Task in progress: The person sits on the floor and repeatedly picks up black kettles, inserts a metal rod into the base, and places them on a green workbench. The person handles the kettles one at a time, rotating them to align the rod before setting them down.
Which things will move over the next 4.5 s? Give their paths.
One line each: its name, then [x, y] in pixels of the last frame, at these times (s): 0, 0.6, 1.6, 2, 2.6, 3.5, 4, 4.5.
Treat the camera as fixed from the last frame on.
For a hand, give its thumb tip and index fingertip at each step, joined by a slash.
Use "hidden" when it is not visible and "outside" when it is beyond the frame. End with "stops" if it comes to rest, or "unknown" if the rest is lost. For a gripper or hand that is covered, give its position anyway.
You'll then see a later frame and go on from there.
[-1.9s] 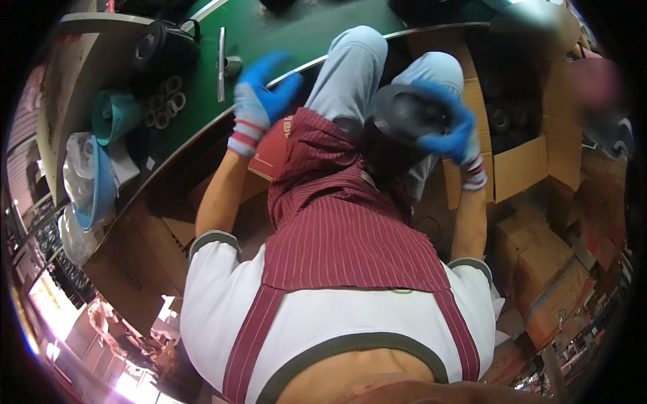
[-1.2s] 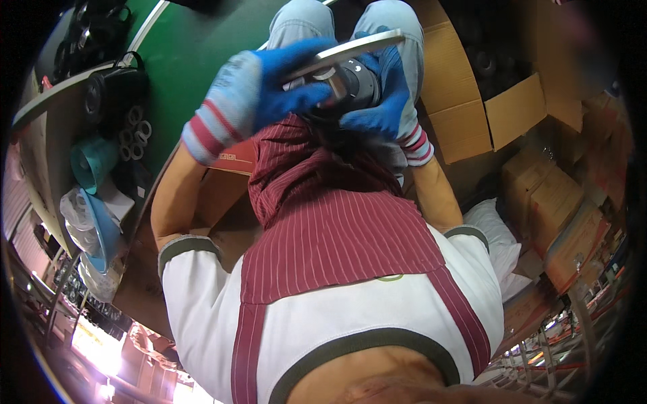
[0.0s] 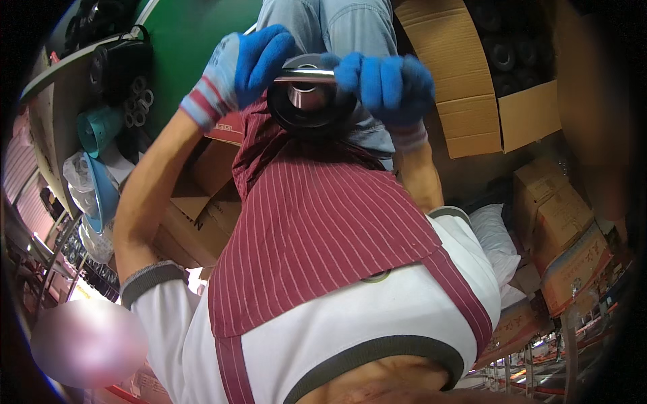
black kettle: [311, 109] [311, 109] [311, 109] [311, 109] [311, 109] [305, 77] outside hidden
metal T-handle wrench: [308, 81] [264, 68] [298, 67] [311, 82] [342, 60] [168, 47] [156, 51] [156, 51]
round black base cap: [311, 101] [252, 93] [244, 85] [245, 81] [239, 86] [298, 108] hidden hidden
left hand: [283, 50]/[288, 48] [313, 22]/[295, 31] [403, 16]/[383, 46] [442, 23]/[416, 63] outside [178, 54]/[164, 56] [201, 77]/[118, 58] unknown
right hand: [398, 75]/[386, 100] [332, 129]/[358, 132] [297, 173]/[308, 168] [288, 200]/[284, 175] [298, 147]/[273, 74] [320, 149]/[282, 147] outside outside

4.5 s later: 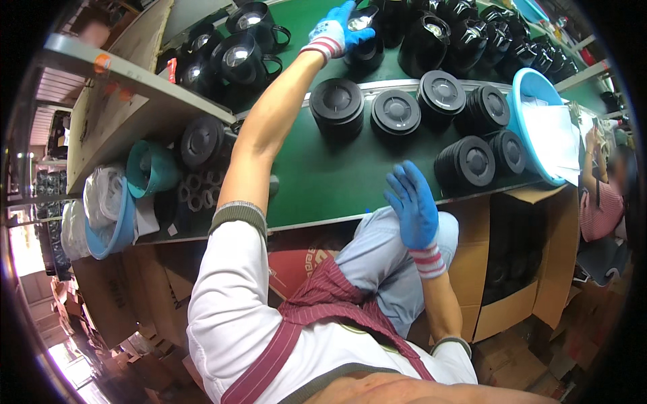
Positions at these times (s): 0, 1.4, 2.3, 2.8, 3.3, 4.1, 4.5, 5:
black kettle: [255, 26] [320, 200] [295, 206] [321, 213] [335, 236] [354, 242] [356, 228] [361, 239]
round black base cap: [337, 99] [337, 99] [331, 137] [362, 247] [398, 305] [425, 277] [432, 286] [421, 278]
left hand: [369, 27]/[349, 3] [269, 233]/[271, 206] [267, 227]/[270, 205] [287, 225]/[299, 206] [332, 267]/[352, 239] [327, 262]/[344, 250] [318, 262]/[318, 222] [325, 255]/[333, 234]
right hand: [423, 187]/[408, 165] [336, 282]/[350, 266] [321, 192]/[337, 118] [355, 292]/[368, 220] [371, 344]/[400, 302] [420, 284]/[434, 247] [402, 303]/[442, 270] [407, 288]/[434, 252]

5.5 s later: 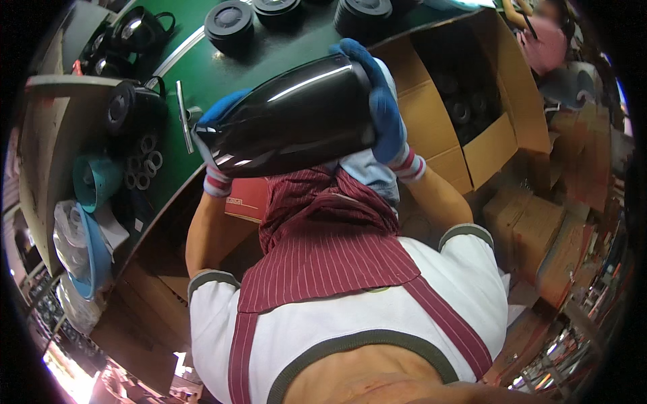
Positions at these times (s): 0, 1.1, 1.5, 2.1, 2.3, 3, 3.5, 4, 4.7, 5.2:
black kettle: [288, 119] [286, 127] [302, 120] outside outside hidden hidden hidden hidden hidden
black kettle: [139, 30] [139, 30] [139, 30] [139, 30] [139, 30] [136, 27] [165, 43] [209, 125] [195, 129] [211, 125]
round black base cap: [366, 96] [368, 125] [389, 103] hidden hidden hidden hidden hidden hidden hidden
round black base cap: [228, 19] [228, 19] [228, 19] [228, 19] [228, 19] [228, 19] [228, 19] [228, 19] [217, 27] [248, 89]
left hand: [257, 138]/[250, 108] [269, 142]/[268, 116] [238, 138]/[238, 114] [119, 12]/[114, 0] outside [145, 40]/[134, 31] [181, 82]/[185, 55] [212, 165]/[201, 146] [225, 150]/[205, 129] [210, 144]/[198, 128]
right hand: [361, 118]/[355, 49] [374, 204]/[359, 100] [395, 144]/[392, 66] [352, 100]/[334, 96] [357, 103]/[338, 97] [364, 93]/[343, 96] [215, 71]/[181, 37] [250, 144]/[243, 112] [218, 44]/[211, 6] [254, 136]/[226, 56]

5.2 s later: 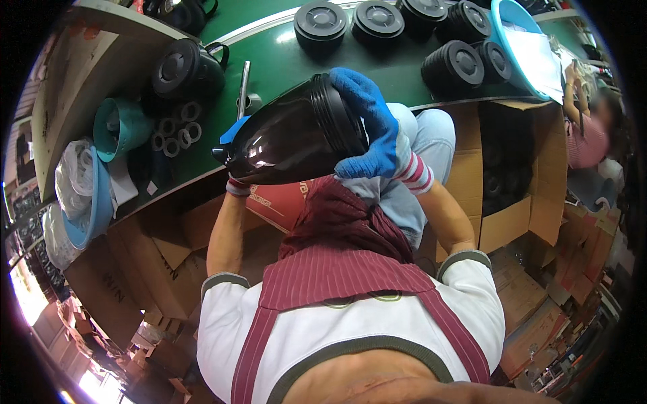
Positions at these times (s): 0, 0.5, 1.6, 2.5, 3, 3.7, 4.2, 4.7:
black kettle: [288, 136] [341, 154] [400, 193] [359, 173] [369, 197] [357, 161] [363, 218] [363, 173]
round black base cap: [344, 119] [407, 136] [462, 219] [431, 178] [438, 183] [427, 163] [426, 256] [438, 188]
left hand: [265, 142]/[257, 118] [279, 144]/[278, 115] [342, 158]/[348, 138] [302, 148]/[321, 135] [317, 157]/[313, 124] [307, 153]/[309, 128] [326, 161]/[328, 144] [289, 146]/[302, 125]
right hand: [335, 173]/[338, 76] [415, 160]/[410, 93] [438, 253]/[482, 187] [430, 212]/[443, 149] [448, 183]/[443, 137] [452, 152]/[438, 106] [420, 262]/[452, 228] [459, 202]/[460, 144]

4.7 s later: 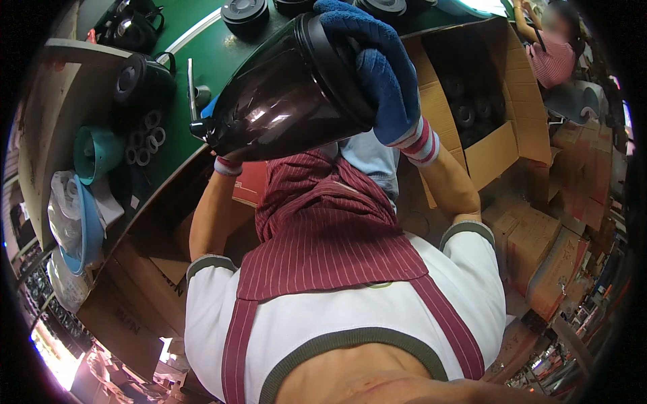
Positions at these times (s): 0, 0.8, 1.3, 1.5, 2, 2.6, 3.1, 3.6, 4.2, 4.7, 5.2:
black kettle: [283, 96] [300, 111] [309, 101] [298, 100] [296, 121] [313, 111] [315, 102] [297, 95] [321, 97] [325, 109] [324, 110]
round black base cap: [342, 69] [381, 93] [380, 85] [375, 76] [351, 107] [382, 89] [387, 80] [334, 90] [397, 83] [403, 92] [396, 93]
left hand: [239, 119]/[249, 99] [268, 95]/[259, 80] [267, 94]/[250, 76] [253, 108]/[250, 92] [281, 122]/[286, 95] [273, 117]/[255, 84] [266, 93]/[245, 66] [322, 130]/[320, 100] [269, 115]/[307, 101] [276, 89]/[278, 75] [267, 101]/[268, 71]
right hand: [360, 65]/[337, 20] [402, 80]/[380, 23] [371, 77]/[366, 40] [379, 79]/[371, 39] [331, 123]/[353, 54] [373, 82]/[361, 55] [393, 91]/[388, 35] [311, 131]/[303, 69] [415, 100]/[390, 33] [404, 85]/[394, 39] [386, 68]/[370, 59]

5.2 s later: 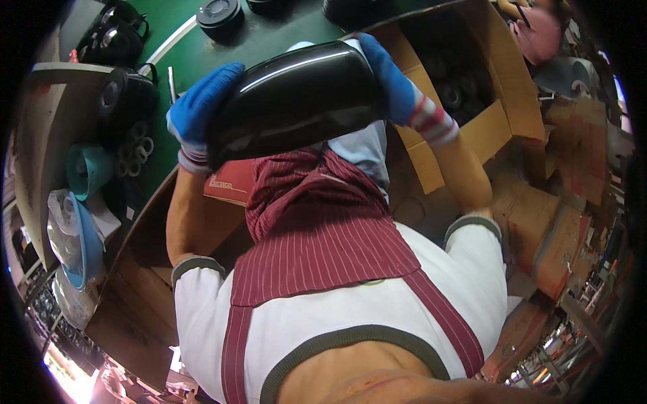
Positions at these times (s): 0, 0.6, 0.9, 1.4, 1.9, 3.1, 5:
black kettle: [298, 101] [281, 95] [280, 96] [294, 88] [266, 108] [377, 67] [108, 15]
round black base cap: [372, 76] [357, 73] [359, 68] [381, 66] [340, 97] hidden hidden
left hand: [239, 99]/[236, 68] [251, 127]/[239, 94] [247, 112]/[236, 74] [239, 123]/[242, 98] [264, 116]/[270, 97] [365, 103]/[349, 20] outside
right hand: [357, 50]/[343, 44] [357, 103]/[362, 23] [362, 78]/[351, 27] [383, 65]/[356, 25] [341, 165]/[322, 56] [386, 73]/[358, 55] [360, 28]/[322, 26]

